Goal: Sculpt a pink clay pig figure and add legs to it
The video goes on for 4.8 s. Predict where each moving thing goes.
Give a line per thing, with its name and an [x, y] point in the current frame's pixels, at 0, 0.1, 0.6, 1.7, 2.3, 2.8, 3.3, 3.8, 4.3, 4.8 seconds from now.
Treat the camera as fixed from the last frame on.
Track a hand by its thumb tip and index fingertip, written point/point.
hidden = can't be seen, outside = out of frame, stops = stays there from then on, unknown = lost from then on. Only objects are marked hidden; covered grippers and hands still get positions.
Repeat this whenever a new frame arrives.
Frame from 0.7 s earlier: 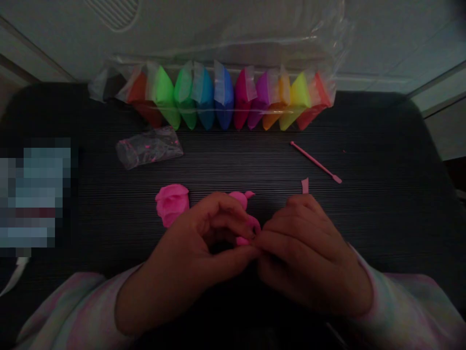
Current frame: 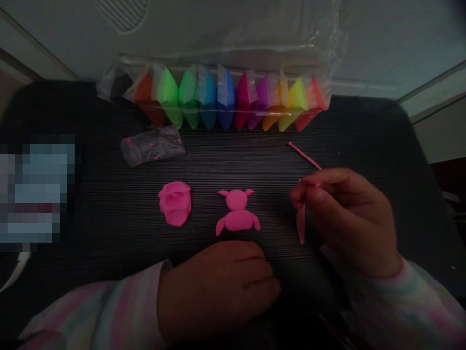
thin pink sculpting stick: [312, 161] [312, 161] [312, 161] [312, 161] [312, 161] [312, 161] [312, 161] [300, 150] [397, 104] [266, 173]
small elongated pink clay piece: [317, 185] [318, 195] [315, 176] [300, 192] [290, 196] [287, 206] [255, 256] hidden hidden hidden
left hand: [271, 291]/[279, 291] [270, 288]/[275, 290] [268, 282]/[270, 283] [267, 283]/[269, 277] [269, 290]/[268, 283] [270, 284]/[276, 281] [269, 259]/[264, 233] [265, 267]/[279, 262] [272, 289]/[287, 280] [278, 302]/[288, 286]
right hand: [309, 191]/[306, 184] [306, 201]/[310, 196] [312, 178]/[300, 158] [286, 198]/[302, 173] [291, 198]/[287, 191] [278, 210]/[272, 203] [255, 264]/[252, 272] [304, 159]/[306, 150] [353, 128]/[337, 122] [246, 186]/[241, 189]

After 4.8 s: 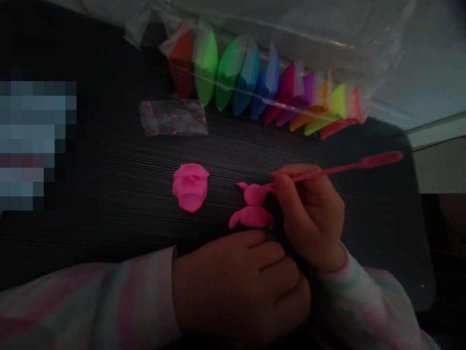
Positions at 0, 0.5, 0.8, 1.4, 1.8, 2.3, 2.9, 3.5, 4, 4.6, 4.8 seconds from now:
thin pink sculpting stick: [331, 171] [315, 181] [312, 180] [299, 181] [314, 178] [308, 175] [324, 176] [317, 176] [313, 178] [316, 175] [330, 178]
left hand: [297, 305]/[301, 289] [299, 298]/[301, 289] [298, 294]/[300, 284] [296, 294]/[302, 281] [293, 279]/[297, 270] [285, 265]/[298, 258] [284, 265]/[291, 261] stops
right hand: [280, 182]/[272, 184] [274, 187]/[267, 195] [270, 186]/[262, 195] [262, 188]/[256, 197] [276, 183]/[264, 192] [279, 178]/[263, 186] [287, 180]/[274, 189] [280, 182]/[270, 189] [272, 185]/[265, 193] [273, 182]/[267, 188] [296, 180]/[276, 188]

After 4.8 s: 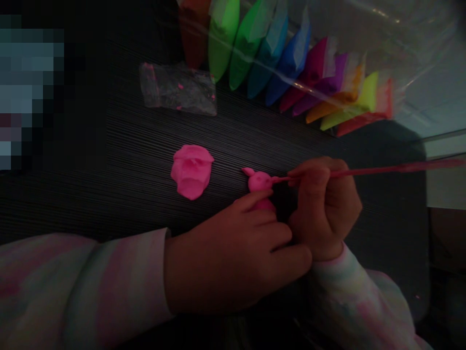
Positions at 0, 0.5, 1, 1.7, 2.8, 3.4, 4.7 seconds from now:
thin pink sculpting stick: [366, 171] [382, 143] [313, 153] [322, 157] stops
left hand: [290, 265]/[297, 262] [294, 294]/[306, 294] [287, 209]/[307, 201] [284, 171]/[281, 146] [272, 150]/[276, 143] [272, 152]/[275, 145] [277, 176]/[279, 170]
right hand: [317, 172]/[290, 180] [352, 146]/[329, 174] [300, 159]/[304, 162] [316, 176]/[309, 163] [315, 198]/[334, 211] [321, 191]/[313, 177] [308, 194]/[305, 186]

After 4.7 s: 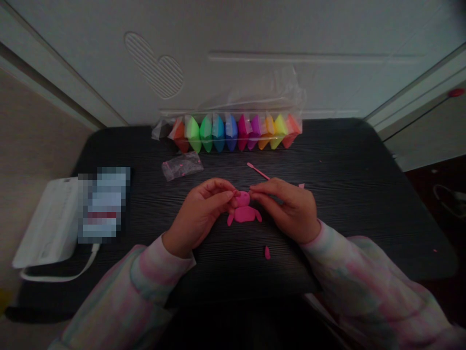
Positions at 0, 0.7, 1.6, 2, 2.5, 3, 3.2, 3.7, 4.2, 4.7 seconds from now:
left hand: [235, 194]/[234, 191] [242, 197]/[235, 212] [245, 200]/[251, 206] [250, 207]/[248, 213] [248, 206]/[248, 207] [247, 204]/[248, 209] [246, 203]/[247, 212] [247, 203]/[244, 210] [243, 199]/[242, 203] [235, 193]/[234, 196]
right hand: [254, 197]/[249, 194] [248, 210]/[253, 209] [252, 208]/[250, 210] [245, 215]/[247, 209] [253, 208]/[243, 207] [251, 207]/[245, 204] [248, 211]/[243, 203] [260, 203]/[257, 204] [254, 201]/[262, 201] [255, 200]/[258, 202]

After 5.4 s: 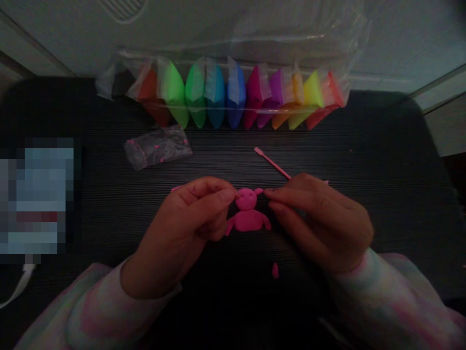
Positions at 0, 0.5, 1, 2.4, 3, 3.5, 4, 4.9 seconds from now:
right hand: [271, 209]/[260, 204] [267, 205]/[262, 201] [265, 208]/[264, 204] [278, 192]/[274, 191] [265, 210]/[261, 208] [260, 202]/[256, 200] [258, 201]/[252, 200] [292, 187]/[279, 181]

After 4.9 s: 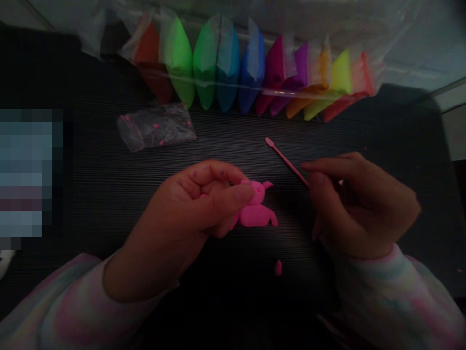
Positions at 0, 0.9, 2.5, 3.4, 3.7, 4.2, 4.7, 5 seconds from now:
right hand: [309, 182]/[297, 175] [321, 175]/[306, 168] [280, 199]/[269, 196] [290, 228]/[287, 213] [286, 232]/[289, 221] [285, 219]/[279, 215] [256, 196]/[247, 189] [249, 195]/[245, 190]

